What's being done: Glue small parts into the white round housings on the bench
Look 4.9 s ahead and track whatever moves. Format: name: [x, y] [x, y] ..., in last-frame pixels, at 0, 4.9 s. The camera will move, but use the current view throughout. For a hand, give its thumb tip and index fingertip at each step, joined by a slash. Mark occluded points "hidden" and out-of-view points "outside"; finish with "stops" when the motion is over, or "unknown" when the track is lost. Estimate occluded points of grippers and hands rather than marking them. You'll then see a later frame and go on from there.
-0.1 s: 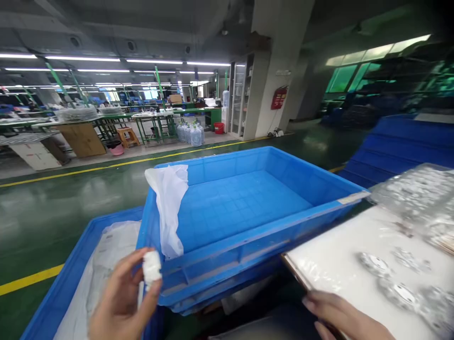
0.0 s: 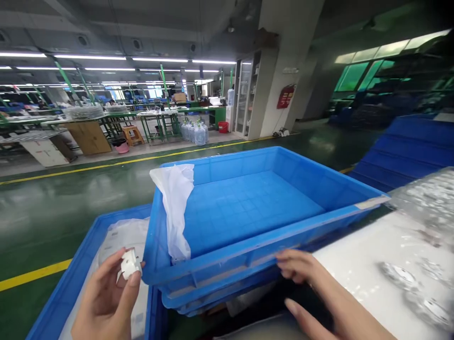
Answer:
white liner sheet: [175, 203] [220, 217]
left hand: [137, 267]/[120, 252] [153, 213]/[151, 213]
right hand: [294, 303]/[284, 265] [266, 189]/[271, 204]

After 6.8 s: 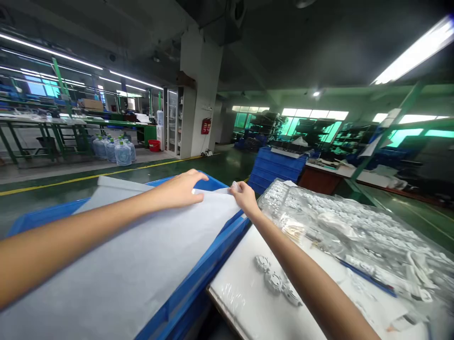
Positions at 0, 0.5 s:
white liner sheet: [135, 260] [175, 255]
left hand: [201, 196]/[208, 182] [167, 234]/[169, 228]
right hand: [230, 188]/[232, 188] [232, 179]/[235, 180]

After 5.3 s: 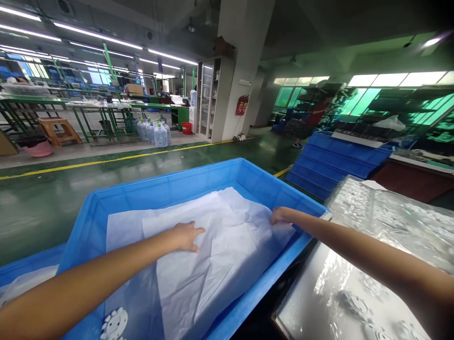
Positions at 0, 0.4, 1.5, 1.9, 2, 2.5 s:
white liner sheet: [216, 250] [219, 242] [214, 246] [218, 241] stops
left hand: [197, 252]/[203, 230] [190, 239]/[193, 222] [182, 243]/[185, 216] [180, 236]/[182, 213] stops

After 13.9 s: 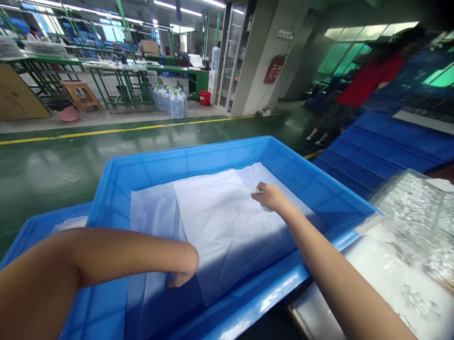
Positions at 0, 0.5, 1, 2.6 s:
right hand: [255, 194]/[256, 193] [250, 200]/[252, 200] [250, 204]/[251, 202] [135, 325]/[136, 313]

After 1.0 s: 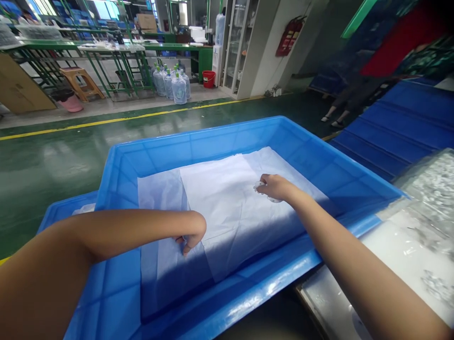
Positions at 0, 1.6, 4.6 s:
white round housing: hidden [173, 277] [151, 274]
white round housing: hidden [149, 291] [147, 304]
left hand: [197, 235]/[194, 230] [196, 209]/[189, 205] [171, 216]/[171, 211]
right hand: [258, 189]/[260, 187] [150, 298]/[150, 287] [208, 234]/[208, 225]

